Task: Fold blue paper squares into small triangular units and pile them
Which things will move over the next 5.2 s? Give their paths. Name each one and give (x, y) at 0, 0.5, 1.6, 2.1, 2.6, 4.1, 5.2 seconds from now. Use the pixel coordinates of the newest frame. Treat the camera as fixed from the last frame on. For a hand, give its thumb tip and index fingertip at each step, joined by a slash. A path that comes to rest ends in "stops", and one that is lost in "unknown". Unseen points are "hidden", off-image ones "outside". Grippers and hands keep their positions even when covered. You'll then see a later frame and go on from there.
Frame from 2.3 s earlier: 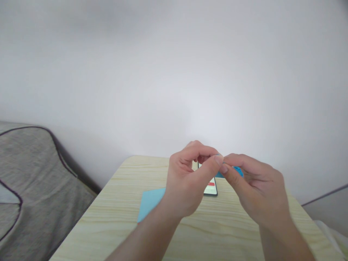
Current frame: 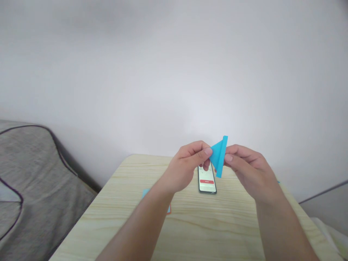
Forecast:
folded blue origami paper: (220, 156) (226, 160) (223, 163) (217, 158) (222, 150) (221, 158) (223, 158)
left hand: (213, 149)/(213, 162) (221, 155)/(222, 157) (217, 158)/(218, 154) (215, 150)/(212, 156) (219, 164)/(224, 156) (221, 155)/(219, 156) (222, 158)/(221, 166)
right hand: (225, 156)/(217, 156) (224, 157)/(221, 160) (223, 160)/(221, 154) (221, 160)/(221, 160) (226, 153)/(228, 160) (226, 157)/(227, 153) (227, 157)/(227, 164)

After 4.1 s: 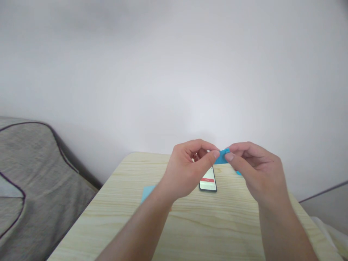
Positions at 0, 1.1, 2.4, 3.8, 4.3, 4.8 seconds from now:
folded blue origami paper: (222, 156) (224, 156) (219, 154) (225, 205) (217, 223) (214, 228)
left hand: (222, 153)/(220, 154) (223, 156)/(222, 165) (214, 147)/(212, 154) (223, 212)/(224, 201) (213, 229)/(214, 220) (212, 232)/(210, 225)
right hand: (227, 155)/(228, 151) (228, 156)/(228, 163) (220, 161)/(225, 175) (233, 205)/(230, 200) (224, 232)/(222, 218) (221, 237)/(219, 223)

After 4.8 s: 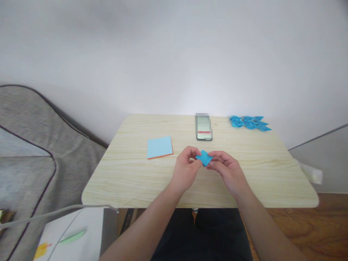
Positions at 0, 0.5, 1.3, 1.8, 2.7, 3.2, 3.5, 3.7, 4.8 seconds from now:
folded blue origami paper: (204, 158) (205, 160) (203, 171) (203, 172) (202, 171) (203, 172) (203, 172) (202, 172) (206, 172)
left hand: (203, 161)/(201, 157) (203, 163)/(201, 158) (199, 174)/(200, 173) (197, 172)/(198, 174) (197, 170)/(195, 173) (196, 170)/(201, 169) (197, 171)/(201, 164) (199, 172)/(202, 166) (201, 175)/(203, 176)
right hand: (209, 163)/(209, 156) (208, 166)/(209, 157) (208, 175)/(205, 173) (209, 174)/(208, 172) (206, 170)/(210, 172) (209, 170)/(208, 170) (210, 170)/(208, 169) (209, 171)/(209, 168) (212, 178)/(208, 176)

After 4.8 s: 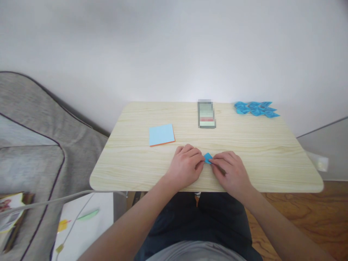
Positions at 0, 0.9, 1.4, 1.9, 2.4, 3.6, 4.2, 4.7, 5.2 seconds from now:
folded blue origami paper: (208, 158) (208, 157) (208, 157) (209, 158) (210, 156) (204, 143) (201, 129) (215, 59) (218, 61)
left hand: (203, 161)/(205, 162) (205, 156)/(202, 158) (203, 157)/(205, 155) (202, 157)/(207, 156) (205, 158)/(210, 155) (198, 149)/(202, 145) (199, 130)/(201, 127) (210, 65)/(215, 61) (211, 64)/(214, 58)
right hand: (214, 164)/(210, 162) (213, 159)/(216, 159) (215, 160)/(214, 159) (218, 171)/(213, 163) (210, 159)/(210, 154) (206, 147)/(206, 141) (206, 128)/(203, 129) (223, 55)/(218, 56) (223, 62)/(219, 52)

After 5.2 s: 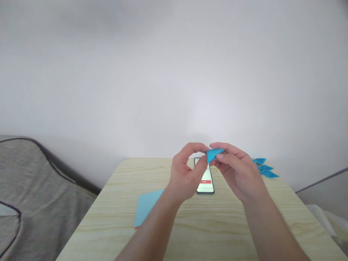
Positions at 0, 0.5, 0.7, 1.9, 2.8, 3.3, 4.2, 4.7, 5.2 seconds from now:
folded blue origami paper: (213, 154) (219, 160) (220, 161) (211, 163) (215, 159) (218, 161) (214, 156) (214, 159) (220, 160)
left hand: (206, 155)/(209, 151) (220, 161)/(211, 145) (219, 161)/(211, 146) (206, 162)/(212, 166) (211, 157)/(210, 157) (215, 167)/(217, 162) (211, 163)/(215, 156) (211, 162)/(213, 158) (218, 165)/(216, 161)
right hand: (218, 156)/(213, 147) (218, 157)/(217, 152) (218, 158)/(217, 156) (216, 164)/(214, 163) (223, 158)/(224, 156) (217, 162)/(218, 154) (214, 158)/(216, 154) (215, 161)/(217, 158) (218, 161)/(218, 157)

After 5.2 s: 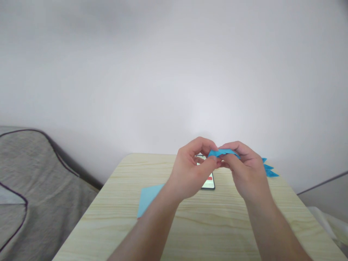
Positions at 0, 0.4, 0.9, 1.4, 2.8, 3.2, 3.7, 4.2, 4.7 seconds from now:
folded blue origami paper: (223, 153) (228, 152) (227, 150) (219, 148) (216, 152) stops
left hand: (221, 156)/(219, 153) (217, 153)/(213, 153) (216, 157)/(218, 147) (208, 152)/(212, 152) (211, 155)/(218, 151) (211, 154)/(217, 149) (214, 156)/(218, 154) (209, 156)/(215, 157) (216, 155)/(214, 153)
right hand: (221, 154)/(221, 151) (220, 156)/(218, 150) (219, 150)/(218, 148) (216, 150)/(216, 145) (219, 154)/(222, 149) (225, 149)/(221, 148) (220, 156)/(219, 150) stops

